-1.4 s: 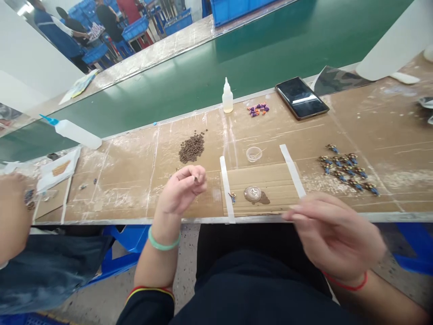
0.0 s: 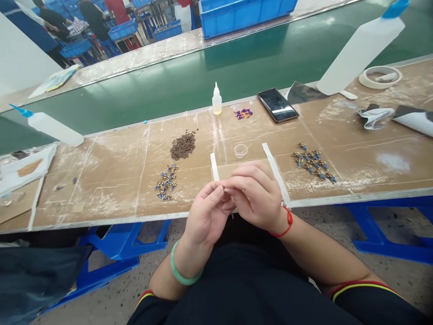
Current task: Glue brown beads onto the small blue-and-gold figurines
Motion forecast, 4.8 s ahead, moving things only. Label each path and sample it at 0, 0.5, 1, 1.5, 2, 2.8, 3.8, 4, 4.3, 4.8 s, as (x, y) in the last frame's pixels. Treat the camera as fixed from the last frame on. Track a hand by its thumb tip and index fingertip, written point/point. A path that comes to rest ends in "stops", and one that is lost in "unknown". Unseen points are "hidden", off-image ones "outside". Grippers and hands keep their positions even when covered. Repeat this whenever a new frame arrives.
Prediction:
small brown bead piece: hidden hidden hidden (221, 189) (224, 190) (225, 190) (229, 203) (227, 203) (224, 205) (206, 194)
left hand: (228, 186)/(225, 194) (226, 186)/(224, 197) (225, 187)/(222, 196) (222, 184)/(218, 199) (226, 184)/(216, 203) (222, 187)/(226, 194) (229, 202)/(230, 208) (227, 202)/(229, 206) (223, 204)/(224, 211) (206, 193)/(211, 197)
right hand: (230, 187)/(225, 190) (227, 187)/(225, 191) (227, 187)/(222, 189) (226, 186)/(220, 190) (227, 190)/(224, 191) (228, 190)/(224, 191) (232, 199)/(232, 205) (229, 200)/(231, 207) (231, 204)/(230, 205) (267, 152)/(265, 152)

